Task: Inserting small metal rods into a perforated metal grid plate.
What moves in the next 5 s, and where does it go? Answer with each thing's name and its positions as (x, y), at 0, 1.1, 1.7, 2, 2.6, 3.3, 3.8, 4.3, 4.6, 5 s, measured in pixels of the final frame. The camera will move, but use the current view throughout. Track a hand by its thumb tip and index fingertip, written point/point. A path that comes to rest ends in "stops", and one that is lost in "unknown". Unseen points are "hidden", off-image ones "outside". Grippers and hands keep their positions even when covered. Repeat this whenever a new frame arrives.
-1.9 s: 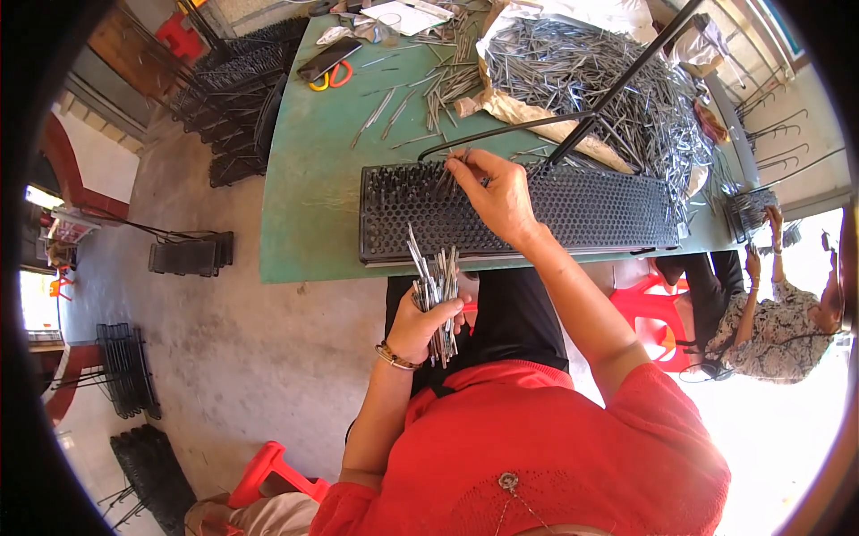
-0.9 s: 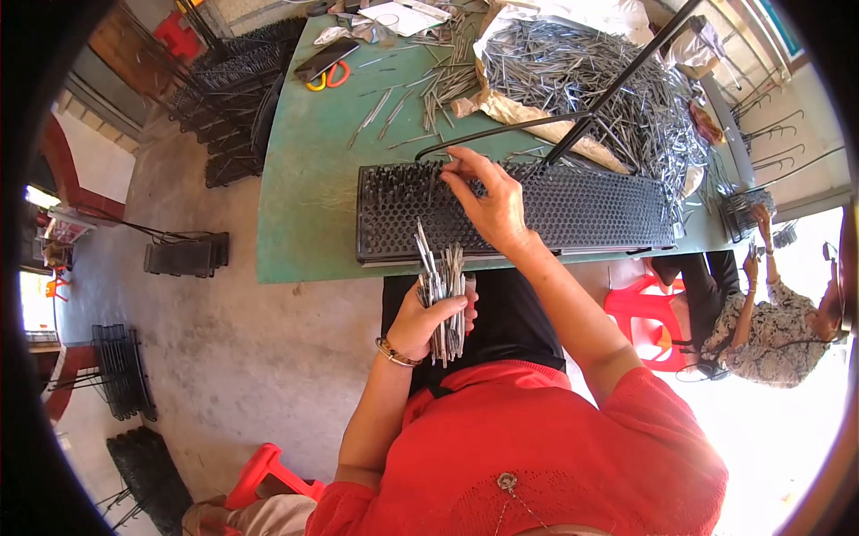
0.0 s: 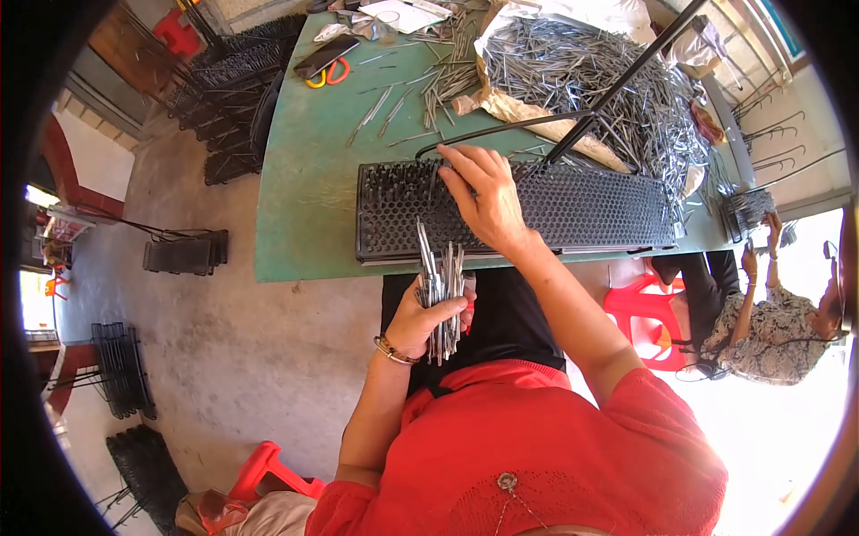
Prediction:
bundle of thin metal rods: (442, 295) (432, 288) (412, 302) stops
small pinch of metal rods: hidden (418, 240) (375, 189) (372, 188) hidden hidden hidden hidden hidden hidden
left hand: (465, 300)/(464, 288) (454, 311)/(452, 287) (429, 307)/(431, 281) (429, 306)/(432, 272) (436, 305)/(437, 277) (426, 303)/(428, 272) (430, 294)/(433, 272) (429, 295)/(436, 278) (429, 294)/(437, 285) (430, 294)/(436, 286)
right hand: (446, 175)/(446, 159) (414, 213)/(412, 219) (376, 174)/(379, 164) (373, 174)/(375, 161) (371, 194)/(364, 175) (390, 168)/(385, 154) (392, 177)/(388, 164) (389, 200)/(383, 188) (389, 206)/(385, 196) (389, 185)/(385, 177)

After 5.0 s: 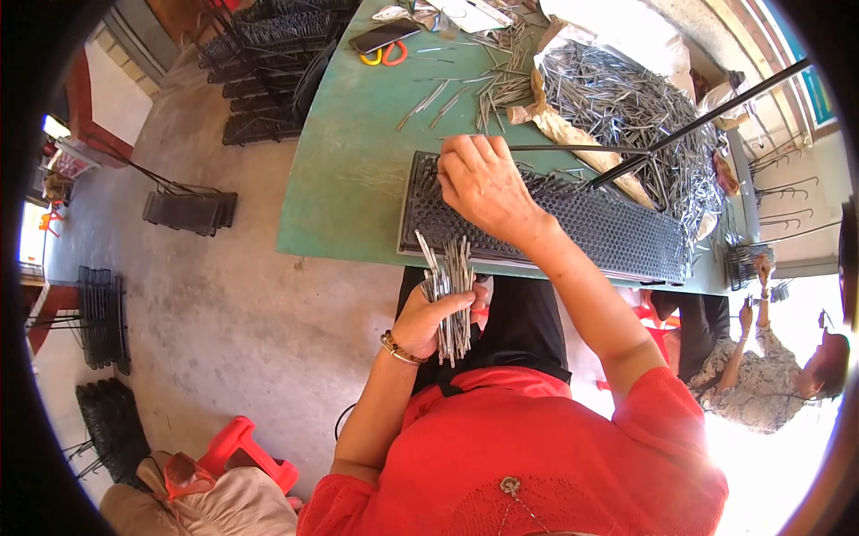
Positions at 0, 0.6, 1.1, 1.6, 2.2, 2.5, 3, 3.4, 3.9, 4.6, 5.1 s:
bundle of thin metal rods: (451, 293) (441, 289) (455, 285) (449, 286) (444, 292) (445, 292) (439, 289) (425, 289) (335, 192) (363, 241) (453, 289)
small pinch of metal rods: hidden hidden (472, 229) (466, 173) hidden hidden hidden hidden hidden hidden hidden
single thin metal rod: hidden hidden hidden hidden hidden hidden (450, 230) (447, 191) hidden hidden hidden
left hand: (472, 294)/(477, 287) (460, 289)/(466, 269) (470, 285)/(476, 271) (466, 286)/(469, 267) (462, 293)/(466, 273) (463, 294)/(467, 273) (460, 292)/(461, 263) (441, 286)/(441, 255) (354, 187)/(327, 164) (377, 231)/(378, 219) (474, 290)/(476, 272)
right hand: (448, 179)/(448, 169) (452, 211)/(456, 204) (475, 214)/(470, 218) (480, 158)/(476, 146) (463, 183)/(464, 159) (458, 193)/(454, 173) (457, 204)/(459, 193) (449, 180)/(450, 160) (427, 179)/(430, 156) (393, 212)/(398, 209) (478, 263)/(476, 260)

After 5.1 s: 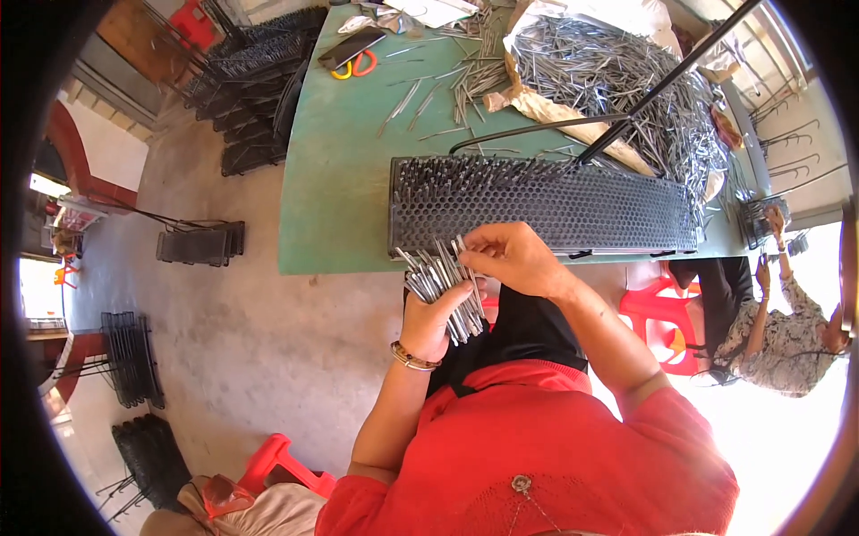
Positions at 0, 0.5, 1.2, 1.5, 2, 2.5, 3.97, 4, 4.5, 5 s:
bundle of thin metal rods: (447, 288) (450, 286) (450, 287) (453, 287) (455, 284) (452, 282) (464, 282) stops
small pinch of metal rods: (468, 268) (465, 179) hidden hidden hidden hidden hidden hidden hidden hidden
left hand: (467, 287)/(468, 268) (469, 280)/(472, 268) (469, 284)/(471, 271) (475, 287)/(476, 268) (475, 286)/(477, 268) (473, 287)/(472, 266) (487, 282)/(485, 271) (488, 281)/(486, 271) (484, 280)/(484, 267) (481, 280)/(482, 265)
right hand: (467, 259)/(466, 257) (471, 175)/(471, 160) (454, 190)/(446, 167) (462, 186)/(458, 165) (454, 189)/(449, 170) (455, 189)/(454, 170) (487, 165)/(494, 155) (484, 166)/(492, 156) (470, 192)/(467, 178) (471, 184)/(466, 169)

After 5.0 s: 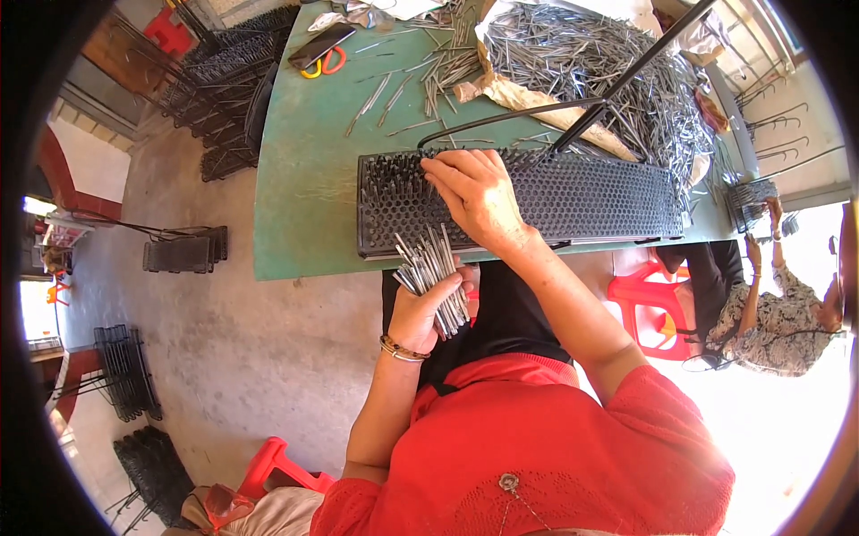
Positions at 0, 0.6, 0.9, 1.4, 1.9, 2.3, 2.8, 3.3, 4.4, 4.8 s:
bundle of thin metal rods: (436, 277) (438, 276) (438, 273) (451, 272) (454, 277) (451, 278) (451, 278) (455, 275) stops
left hand: (455, 277)/(456, 262) (456, 273)/(457, 258) (458, 270)/(460, 252) (473, 269)/(473, 257) (476, 275)/(477, 264) (474, 275)/(476, 265) (474, 276)/(475, 265) (476, 271)/(478, 260) stops
right hand: (438, 179)/(432, 164) (439, 182)/(431, 163) (447, 236)/(455, 226) (489, 162)/(490, 158) (486, 156)/(490, 149) (477, 173)/(482, 160) (472, 177)/(474, 152) (477, 176)/(481, 161) (485, 173)/(503, 135) (484, 183)/(484, 166)

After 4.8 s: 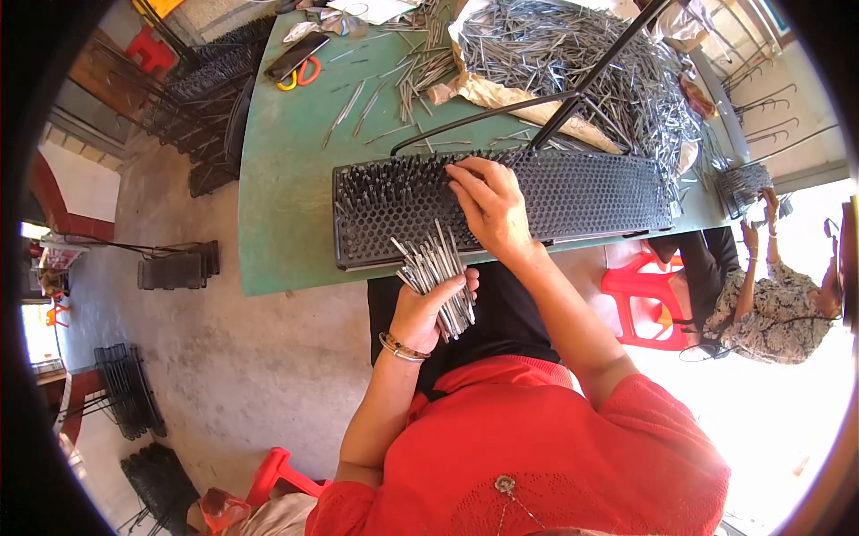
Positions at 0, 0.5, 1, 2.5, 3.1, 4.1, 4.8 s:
bundle of thin metal rods: (439, 279) (450, 279) (455, 281) (456, 280) (458, 272) (435, 248) (508, 281)
small pinch of metal rods: hidden (471, 249) (486, 164) hidden hidden hidden hidden
left hand: (460, 279)/(464, 268) (471, 276)/(476, 261) (477, 276)/(479, 263) (477, 278)/(479, 264) (481, 271)/(484, 252) (453, 236)/(456, 223) (542, 290)/(534, 240)
right hand: (457, 188)/(456, 171) (464, 234)/(466, 237) (493, 148)/(495, 143) (460, 182)/(460, 162) (472, 237)/(473, 237) (516, 239)/(469, 266) (484, 230)/(475, 227)

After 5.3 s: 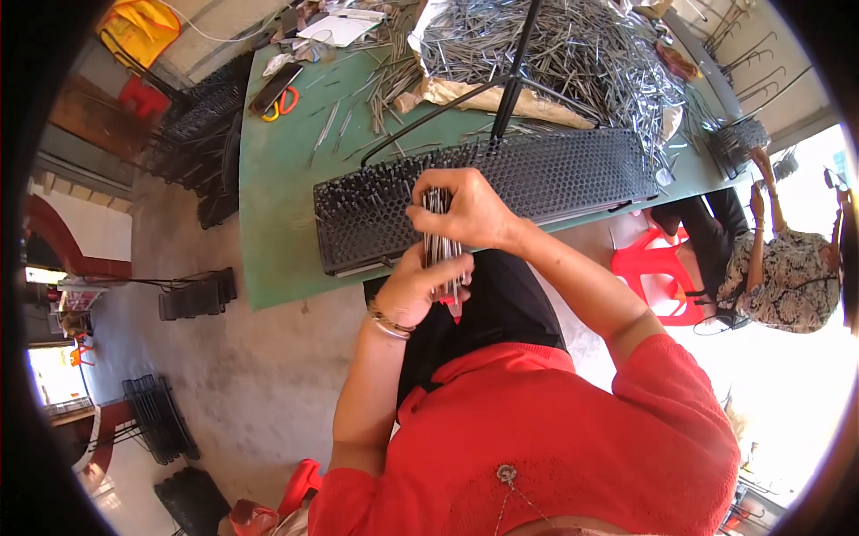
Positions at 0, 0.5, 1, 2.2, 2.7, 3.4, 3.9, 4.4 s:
bundle of thin metal rods: (442, 245) (437, 252) (426, 258) (429, 254) (433, 257) (434, 252) (440, 254) (443, 257)
small pinch of metal rods: hidden hidden (467, 229) (426, 154) hidden hidden hidden hidden
small pinch of metal rods: hidden hidden hidden hidden hidden (466, 230) (456, 153) (455, 148)
left hand: (454, 249)/(466, 243) (460, 261)/(467, 258) (451, 257)/(462, 256) (448, 260)/(453, 256) (453, 264)/(457, 255) (457, 252)/(465, 245) (461, 257)/(466, 250) (467, 264)/(471, 255)
right hand: (416, 213)/(422, 202) (442, 229)/(445, 227) (464, 209)/(460, 208) (429, 162)/(431, 147) (427, 171)/(422, 150) (462, 217)/(462, 214) (462, 155)/(464, 139) (460, 150)/(463, 134)

